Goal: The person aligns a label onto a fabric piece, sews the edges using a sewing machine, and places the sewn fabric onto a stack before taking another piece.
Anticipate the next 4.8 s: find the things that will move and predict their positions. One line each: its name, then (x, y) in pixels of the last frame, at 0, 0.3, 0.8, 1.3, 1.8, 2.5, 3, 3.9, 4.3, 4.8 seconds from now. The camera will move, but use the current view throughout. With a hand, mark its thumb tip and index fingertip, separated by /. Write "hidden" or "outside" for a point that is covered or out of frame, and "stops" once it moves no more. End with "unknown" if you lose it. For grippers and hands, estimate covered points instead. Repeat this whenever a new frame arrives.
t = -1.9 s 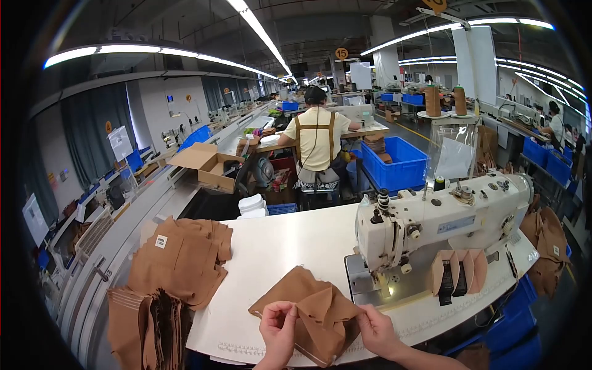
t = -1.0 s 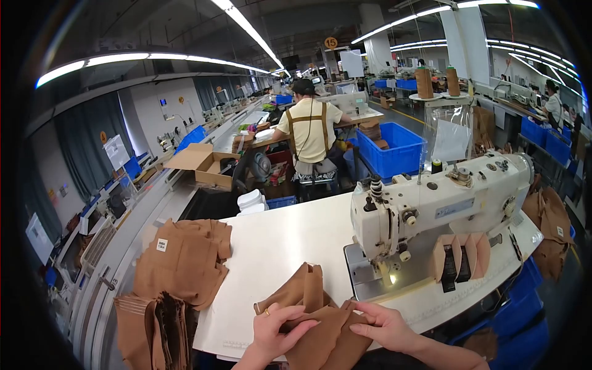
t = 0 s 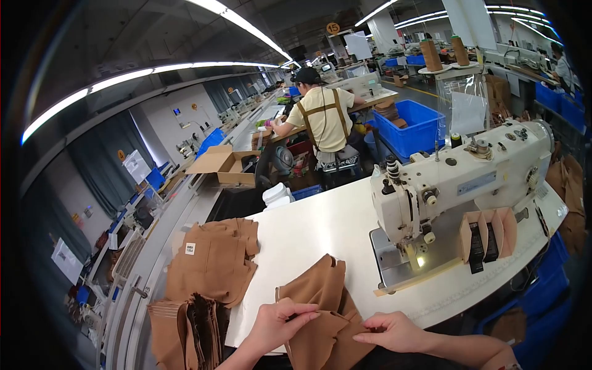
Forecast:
brown sewn fabric piece with white strip: (321, 316) (315, 298) (364, 273) (367, 266) (368, 266) (368, 258) (368, 257) (355, 237) (348, 232) (347, 234)
left hand: (314, 315)/(314, 307) (316, 287)/(320, 279) (393, 261)/(394, 258) (393, 249)/(394, 241) (394, 248)/(393, 239) (393, 296)/(404, 279) (391, 301)/(407, 283) (383, 276)/(402, 257) (381, 271)/(398, 253) (387, 269)/(395, 254)
right hand: (355, 336)/(352, 331) (332, 324)/(332, 338) (395, 296)/(392, 309) (403, 282)/(401, 295) (405, 281)/(403, 292) (405, 283)/(399, 294) (427, 292)/(414, 280) (423, 273)/(411, 261) (419, 274)/(409, 265) (418, 270)/(408, 266)

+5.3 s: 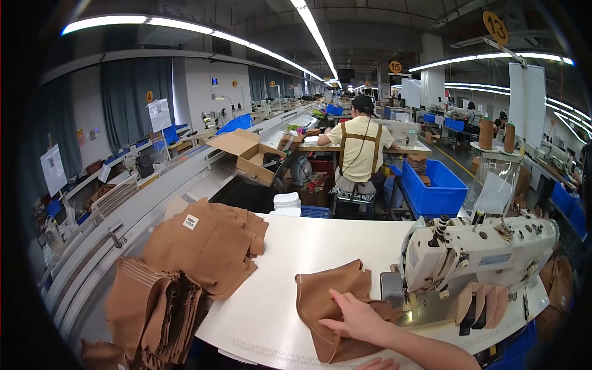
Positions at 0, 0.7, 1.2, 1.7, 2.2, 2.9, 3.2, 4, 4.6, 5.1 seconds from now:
brown sewn fabric piece with white strip: (338, 310) (290, 318) (348, 339) (370, 359) (391, 363) (391, 356) (387, 358) (338, 333) (354, 315) (376, 310)
left hand: outside (288, 332)/(293, 325) (282, 350)/(284, 342) outside (366, 347)/(366, 337) (365, 337)/(365, 321) (357, 332)/(356, 321) (393, 311)/(391, 310) (400, 295)/(403, 287) (430, 354)/(447, 322)
right hand: (333, 314)/(335, 292) (368, 341)/(355, 331) (395, 316)/(380, 311) (398, 339)/(393, 324) (411, 344)/(406, 333) (418, 336)/(405, 325) (412, 338)/(399, 325) (388, 345)/(375, 355) (402, 328)/(393, 339) (402, 328)/(396, 339)

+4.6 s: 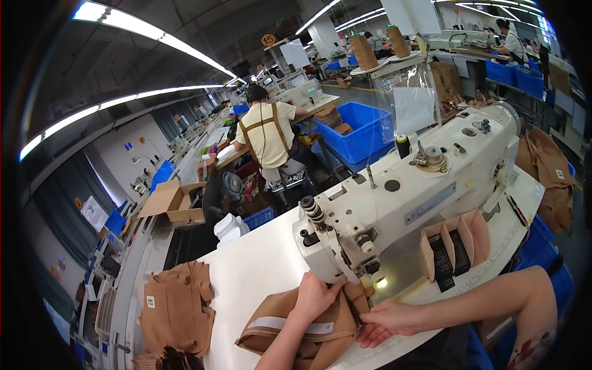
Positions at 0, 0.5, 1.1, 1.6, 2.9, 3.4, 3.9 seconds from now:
left hand: (343, 282)/(342, 272) (389, 353)/(391, 314) (347, 329)/(354, 313) (355, 312)/(346, 301) (359, 300)/(355, 285) (359, 299)/(355, 290) (354, 316)/(359, 302)
right hand: (361, 317)/(360, 329) (361, 318)/(360, 330) (374, 322)/(370, 313) (380, 310)/(366, 306) (376, 312)/(365, 308) (376, 309)/(367, 305) (378, 320)/(373, 314)

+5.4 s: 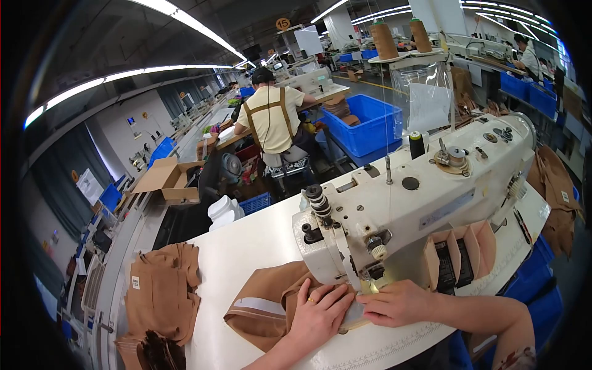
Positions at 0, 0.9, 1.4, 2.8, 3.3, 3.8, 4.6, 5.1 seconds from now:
brown fabric panel with white stitching: (130, 353) (130, 353) (130, 353) (130, 353) (130, 353) hidden (120, 309) outside
brown fabric panel with square label: (163, 291) (163, 291) (163, 291) (163, 291) (163, 291) (163, 291) (170, 286) (271, 356)
left hand: (344, 307)/(352, 294) (339, 301)/(346, 289) (292, 281)/(290, 274) unknown

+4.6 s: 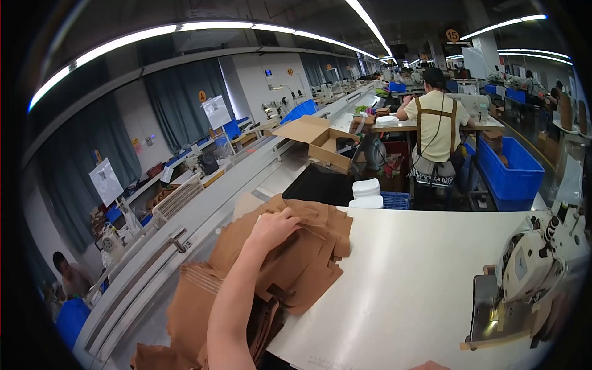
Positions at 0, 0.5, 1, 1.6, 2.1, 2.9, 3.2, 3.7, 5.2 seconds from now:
brown fabric panel with white stitching: (264, 259) (393, 357) outside outside outside outside outside outside (406, 361)
brown fabric panel with square label: (294, 242) (407, 357) outside outside outside outside outside outside (397, 324)
left hand: (297, 229)/(295, 224) (420, 354)/(419, 344) outside outside outside outside outside outside (481, 338)/(488, 330)
right hand: outside outside/(476, 339) outside unknown

